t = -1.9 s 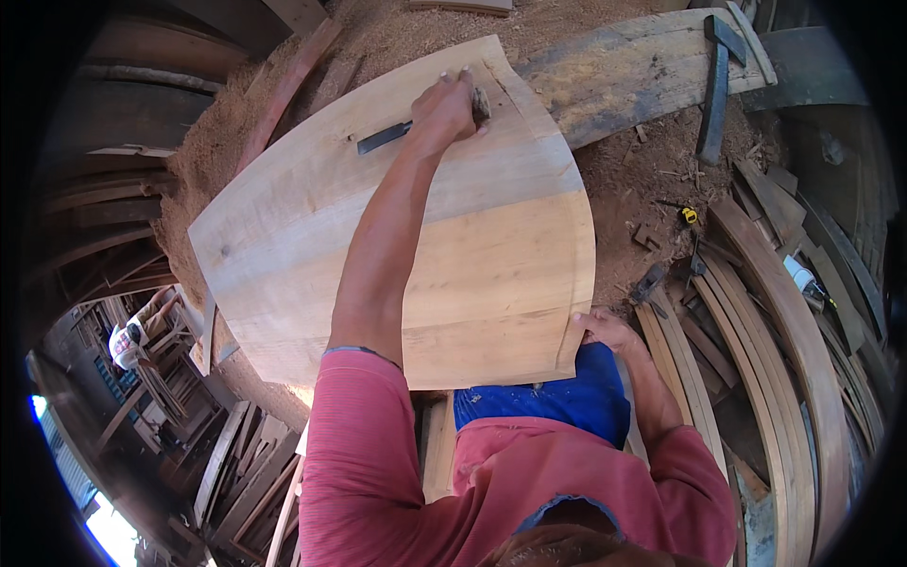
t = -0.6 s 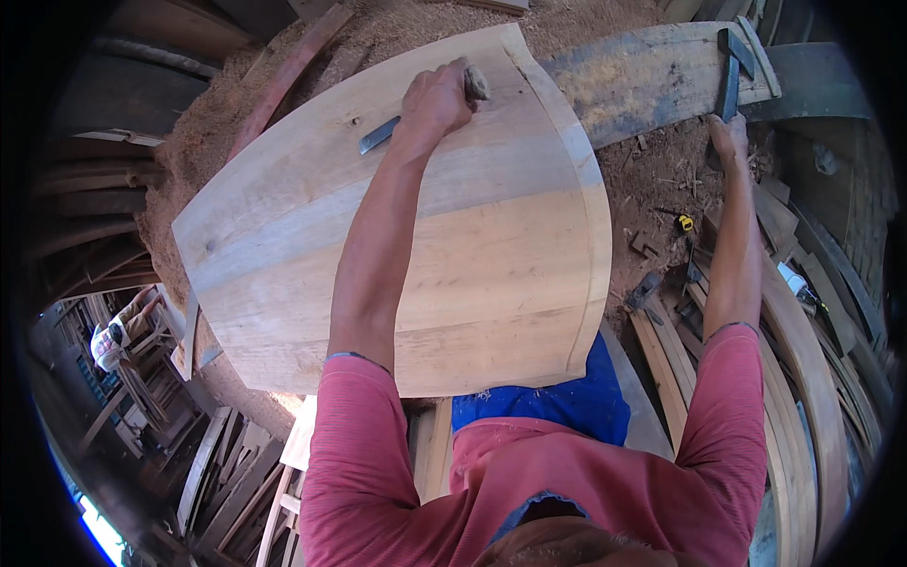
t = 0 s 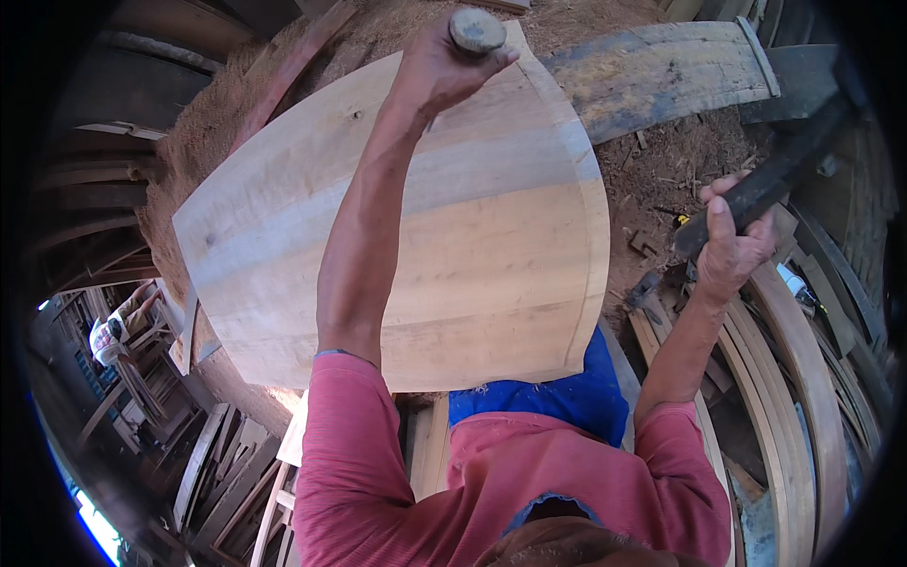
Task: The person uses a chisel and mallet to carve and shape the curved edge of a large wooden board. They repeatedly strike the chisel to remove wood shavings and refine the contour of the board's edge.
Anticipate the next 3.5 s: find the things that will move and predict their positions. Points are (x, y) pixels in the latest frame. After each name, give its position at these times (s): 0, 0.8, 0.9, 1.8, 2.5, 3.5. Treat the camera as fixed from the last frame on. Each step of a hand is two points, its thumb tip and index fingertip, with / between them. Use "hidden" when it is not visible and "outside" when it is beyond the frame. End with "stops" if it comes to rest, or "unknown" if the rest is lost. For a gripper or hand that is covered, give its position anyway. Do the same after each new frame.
wooden-handled chisel: (465, 48) (528, 60) (529, 60) (511, 51) (526, 18) (534, 14)
dark wooden mallet: (777, 173) (731, 192) (733, 191) (738, 180) (619, 10) (625, 13)
left hand: (513, 55)/(496, 36) (565, 8)/outside (569, 4)/outside outside (562, 19)/outside (566, 18)/outside
right hand: (716, 192)/(735, 175) (819, 212)/(846, 162) (824, 205)/(857, 155) unknown

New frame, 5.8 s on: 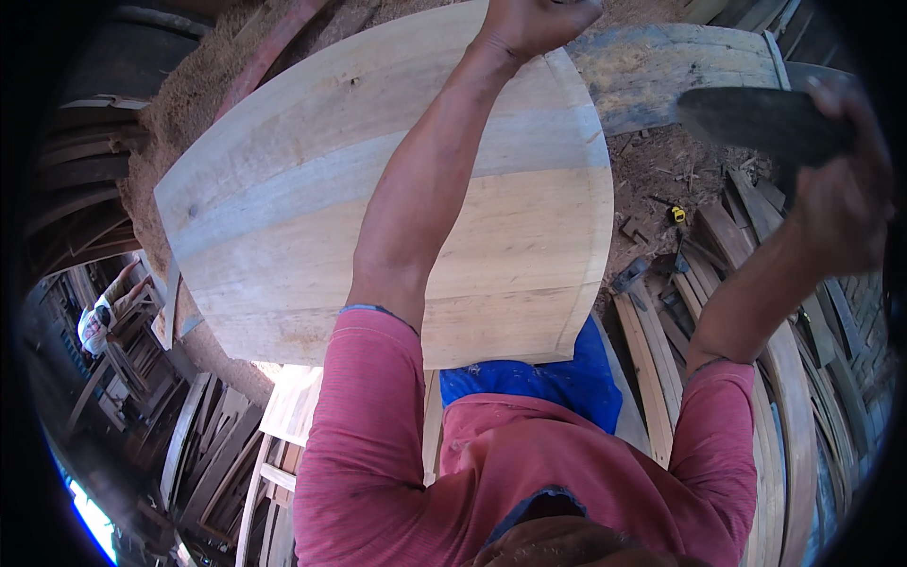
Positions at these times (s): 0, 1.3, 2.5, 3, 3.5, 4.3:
wooden-handled chisel: (564, 3) (548, 4) outside (543, 47) (557, 13) (557, 59)
dark wooden mallet: (794, 125) (666, 25) (675, 166) (762, 211) (830, 117) (817, 191)
left hand: (597, 1)/outside (604, 19)/outside outside outside (596, 11)/outside outside
right hand: (788, 67)/(788, 41) (673, 61)/(686, 31) (617, 170)/(624, 172) (824, 204)/(826, 177) (797, 71)/(796, 58) (801, 145)/(809, 139)

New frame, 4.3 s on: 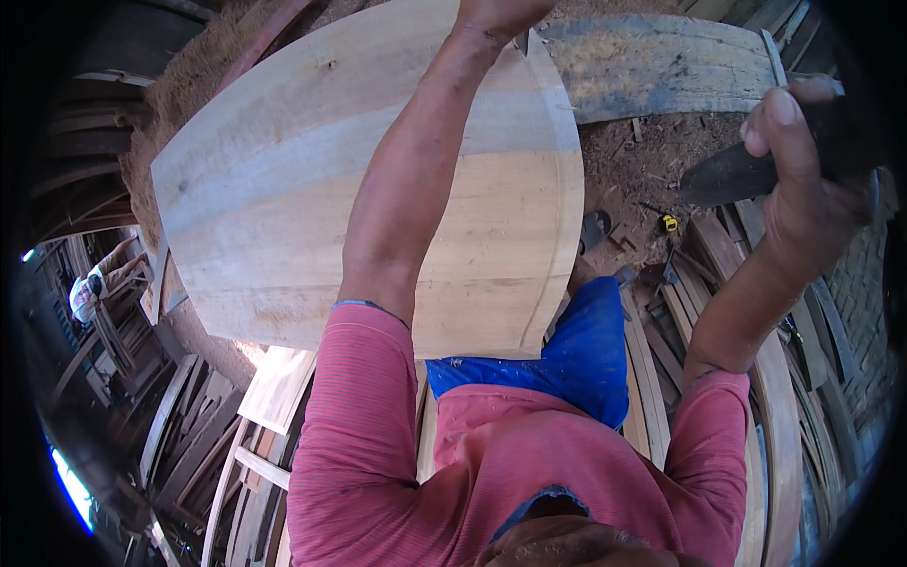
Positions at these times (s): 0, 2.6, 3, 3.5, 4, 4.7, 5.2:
wooden-handled chisel: (523, 38) (522, 9) outside outside outside (531, 2) (538, 10)
dark wooden mallet: (801, 149) (749, 1) (752, 70) (829, 199) (830, 174) (829, 135) (826, 126)
left hand: outside (568, 21)/outside outside outside (576, 7)/outside outside (578, 18)/outside
right hand: (775, 94)/(785, 88) (642, 28)/outside (683, 66)/(704, 58) unknown

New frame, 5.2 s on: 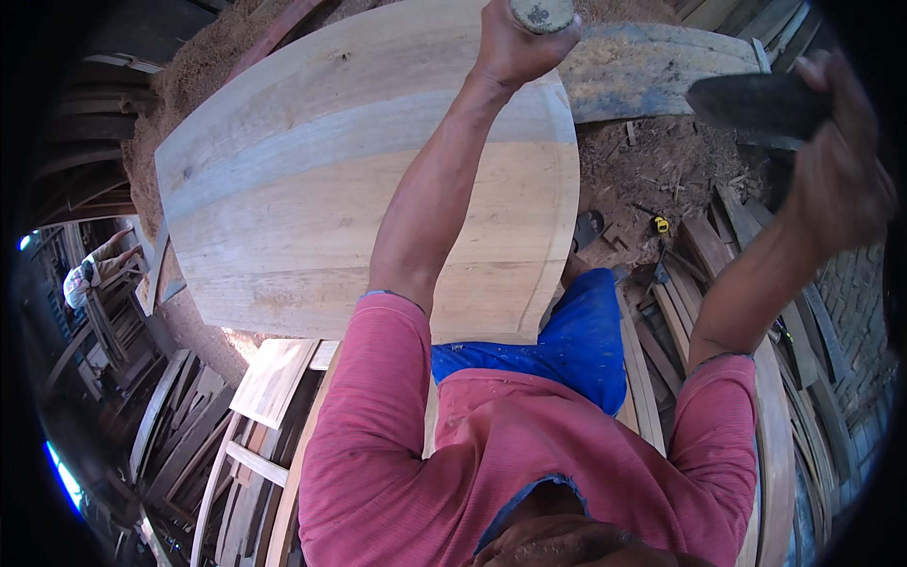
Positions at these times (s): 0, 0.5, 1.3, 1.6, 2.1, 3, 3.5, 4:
wooden-handled chisel: (540, 17) (536, 10) (554, 20) (548, 21) (538, 15) (555, 36) (543, 54) (440, 117)
dark wooden mallet: (787, 106) (738, 70) (646, 32) (794, 113) (721, 70) (679, 55) (644, 57) (633, 237)
left hand: (576, 25)/(566, 7) (566, 15)/outside (584, 37)/(574, 11) (583, 39)/(569, 13) (578, 31)/(560, 13) (585, 47)/(570, 29) (586, 48)/(574, 24) (495, 108)/(491, 56)
right hand: (785, 67)/(797, 36) (678, 56)/(693, 50) (662, 54)/(683, 27) (781, 38)/(794, 23) (666, 60)/(683, 49) (660, 52)/(682, 45) (638, 85)/(651, 65) (610, 230)/(614, 236)

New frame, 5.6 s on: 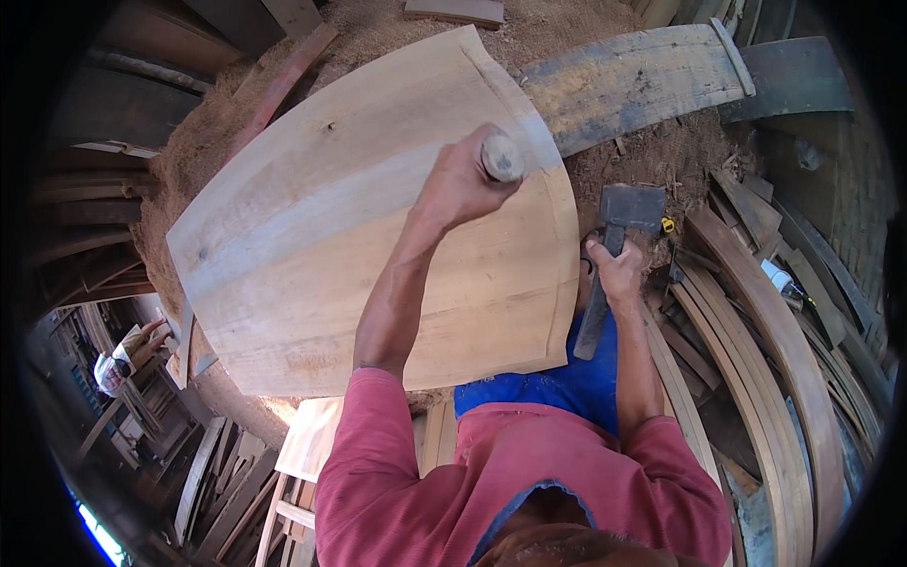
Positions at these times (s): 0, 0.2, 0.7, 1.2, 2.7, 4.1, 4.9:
wooden-handled chisel: (496, 160) (503, 72) (528, 110) (523, 111) (536, 64) (531, 104) (528, 59)
dark wooden mallet: (614, 252) (662, 206) (735, 206) (731, 208) (683, 76) (599, 80) (801, 169)
left hand: (520, 174)/(508, 153) (557, 78)/(530, 68) (584, 47)/(564, 40) (574, 42)/(553, 33) (565, 67)/(550, 51) (577, 99)/(554, 84) (565, 55)/(549, 47)
right hand: (592, 247)/(599, 240) (634, 201)/(639, 202) (753, 176)/(760, 145) (755, 183)/(759, 152) (649, 82)/(665, 24) (608, 92)/(630, 76) (766, 139)/(780, 125)

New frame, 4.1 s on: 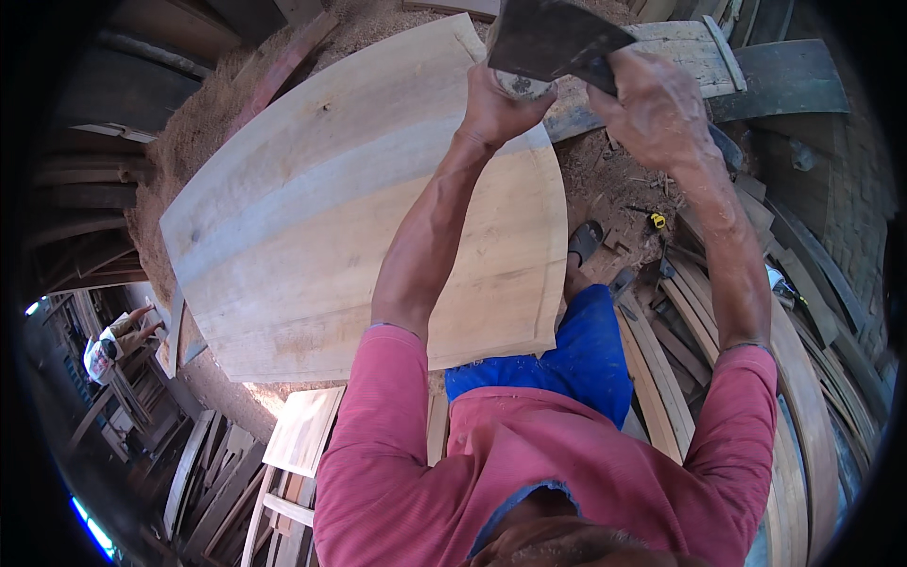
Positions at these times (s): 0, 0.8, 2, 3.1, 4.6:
wooden-handled chisel: (520, 85) (519, 45) (531, 74) (532, 61) (428, 156)
dark wooden mallet: (584, 60) (781, 134) (739, 74) (790, 155) (583, 232)
left hand: (564, 81)/(542, 67) (554, 42)/(539, 34) (562, 83)/(542, 69) (573, 69)/(550, 62) (472, 145)/(465, 119)
right hand: (592, 71)/(613, 57) (744, 107)/(757, 94) (670, 67)/(679, 49) (752, 126)/(772, 115) (563, 231)/(570, 220)

